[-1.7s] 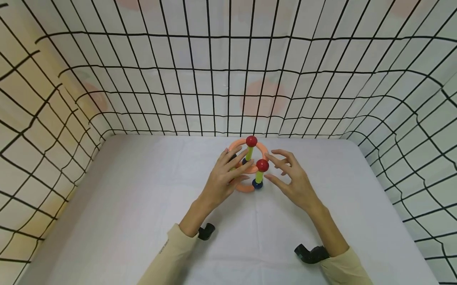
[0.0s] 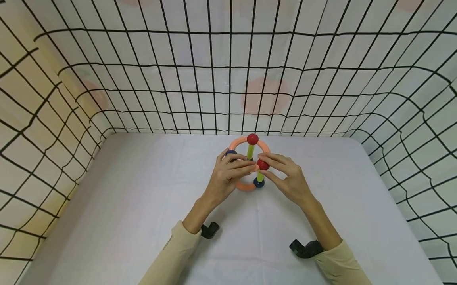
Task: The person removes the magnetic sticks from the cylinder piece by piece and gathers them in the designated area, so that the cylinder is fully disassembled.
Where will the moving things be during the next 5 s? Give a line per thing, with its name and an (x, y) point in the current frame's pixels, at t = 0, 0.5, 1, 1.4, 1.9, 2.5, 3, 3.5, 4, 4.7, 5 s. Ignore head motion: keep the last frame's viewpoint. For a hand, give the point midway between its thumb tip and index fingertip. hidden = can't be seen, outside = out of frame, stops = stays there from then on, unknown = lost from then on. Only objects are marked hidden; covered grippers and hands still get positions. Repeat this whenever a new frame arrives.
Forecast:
curved orange magnetic stick: (251, 170) (251, 170) (251, 169) (251, 170) (250, 170) (249, 171) (247, 172) (243, 172) (241, 172) (240, 170) (239, 167)
left hand: (256, 170) (255, 169) (254, 170) (252, 170) (253, 171) (252, 171) (252, 172) (250, 171) (249, 170) (245, 168) (239, 164)

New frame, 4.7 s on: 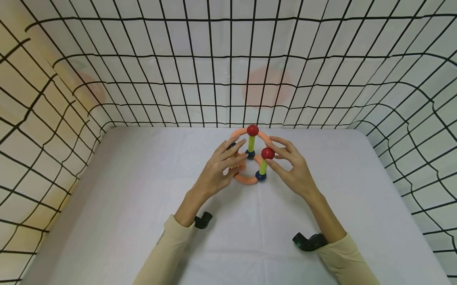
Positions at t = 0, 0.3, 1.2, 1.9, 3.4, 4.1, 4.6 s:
curved orange magnetic stick: (241, 165) (241, 161) (241, 161) (241, 161) (250, 164) (254, 165) (255, 166)
curved orange magnetic stick: (238, 133) (238, 133) (238, 133) (238, 134) (234, 143) stops
blue magnetic ball: (232, 148) (232, 148) (232, 148) (233, 148) (238, 157) (241, 161) (244, 163)
left hand: (247, 162) (241, 159) (232, 164) (240, 171) (238, 174) (239, 179) (227, 162)
right hand: (270, 153) (271, 153) (277, 160) (267, 176) (269, 169) (270, 167) (279, 159)

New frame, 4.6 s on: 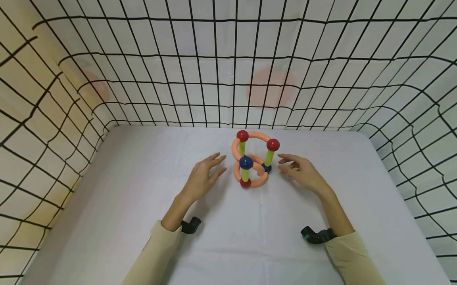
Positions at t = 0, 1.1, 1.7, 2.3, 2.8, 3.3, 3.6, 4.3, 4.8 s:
curved orange magnetic stick: (258, 167) (259, 167) (262, 168) (265, 168) (282, 160) (303, 144) (310, 153) (309, 162) (309, 162)
left hand: (230, 162) (254, 164) stops
right hand: (282, 160) (262, 167) (265, 168) (269, 168) (284, 162) (309, 144) (314, 151) (313, 160) (312, 160)

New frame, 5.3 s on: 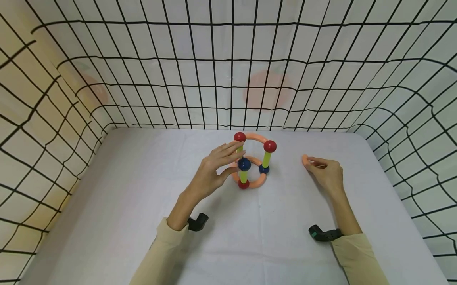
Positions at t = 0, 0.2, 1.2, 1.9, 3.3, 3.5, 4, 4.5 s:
curved orange magnetic stick: (234, 147) (234, 147) (233, 150) (233, 150) (236, 157) (236, 158) (239, 162) (243, 167)
blue magnetic ball: (244, 165) (244, 165) (244, 164) (243, 164) (251, 168) (251, 167) (256, 169) (262, 171)
left hand: (245, 162) (232, 153) (235, 169) (238, 170) (240, 175) (240, 175) (241, 179) (243, 189)
right hand: (310, 160) (312, 157) (264, 179) (261, 182) (262, 182) (262, 183) (264, 182) (266, 179)

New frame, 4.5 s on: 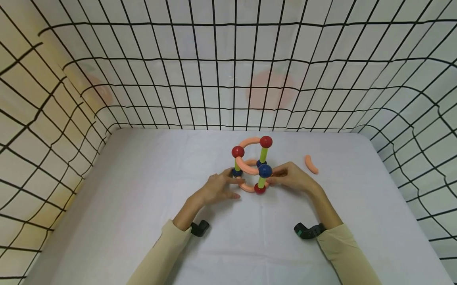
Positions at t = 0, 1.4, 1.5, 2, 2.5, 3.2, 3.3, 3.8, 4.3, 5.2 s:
left hand: (245, 189) (259, 173) (259, 172) (259, 173) (256, 174) (255, 172) (253, 169) (248, 163) (247, 162) (243, 159)
right hand: (268, 180) (268, 172) (267, 172) (267, 172) (271, 170) (268, 172) (268, 172) (268, 171) (269, 171) (280, 159)

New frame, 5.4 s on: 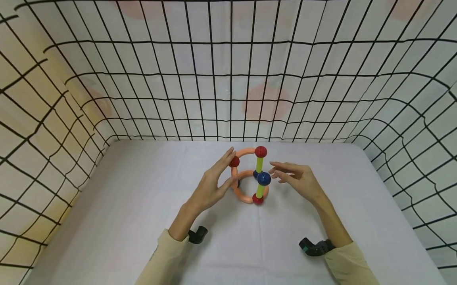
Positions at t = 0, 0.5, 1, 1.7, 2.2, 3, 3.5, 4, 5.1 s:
blue magnetic ball: (264, 179) (264, 179) (264, 179) (264, 179) (264, 178) (270, 173) (287, 161) (280, 146) (276, 144)
left hand: (239, 165) (234, 172) (236, 176) (258, 176) (264, 176) (266, 179) (267, 184) stops
right hand: (276, 169) (272, 181) (270, 185) (275, 171) (268, 181) (274, 176) (289, 163) (282, 146) (280, 142)

